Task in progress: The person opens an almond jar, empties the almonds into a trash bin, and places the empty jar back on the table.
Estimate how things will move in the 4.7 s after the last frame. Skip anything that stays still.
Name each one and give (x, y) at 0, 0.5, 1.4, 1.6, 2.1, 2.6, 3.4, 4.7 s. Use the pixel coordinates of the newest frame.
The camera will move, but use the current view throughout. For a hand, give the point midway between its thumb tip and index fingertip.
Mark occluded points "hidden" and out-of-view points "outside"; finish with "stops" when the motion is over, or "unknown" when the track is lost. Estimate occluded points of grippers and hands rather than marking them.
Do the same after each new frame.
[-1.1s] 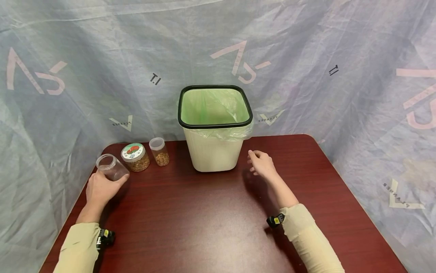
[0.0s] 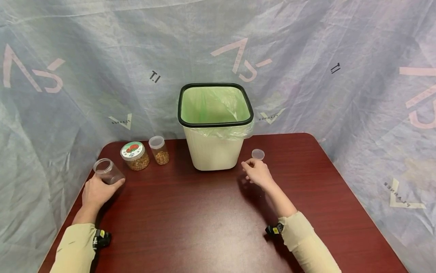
left hand: (117, 179) (118, 180) (112, 186) (109, 192) (127, 193) (149, 173) (155, 165) (161, 154)
right hand: (243, 165) (239, 168) (233, 173) (231, 173) (227, 175) (223, 177) (221, 178) (219, 180)

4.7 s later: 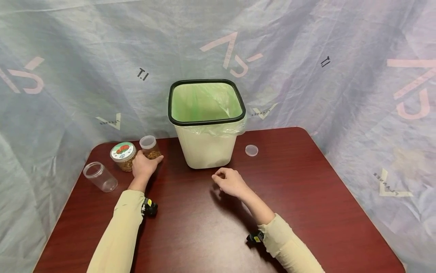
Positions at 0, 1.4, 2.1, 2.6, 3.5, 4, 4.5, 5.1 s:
slim clear jar of almonds: (151, 150) (152, 156) (160, 166) (168, 171) (186, 176) (191, 177) stops
translucent screw lid of the almond jar: (148, 142) (153, 146) (170, 157) (180, 163) (201, 172) (205, 173) (208, 173) (211, 173)
left hand: (153, 154) (154, 159) (158, 169) (164, 174) (182, 179) (186, 180) stops
right hand: (213, 178) (209, 181) (211, 181) (211, 176) (209, 171) (206, 173) (205, 175) (209, 175)

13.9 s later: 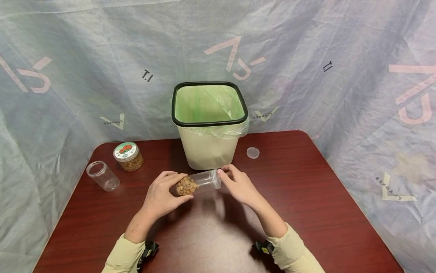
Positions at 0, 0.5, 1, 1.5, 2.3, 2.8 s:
translucent screw lid of the almond jar: (217, 179) (217, 179) (217, 178) (217, 180) (221, 180) (226, 178)
right hand: (219, 172) (217, 180) (215, 180) (217, 182) (221, 182) (225, 179)

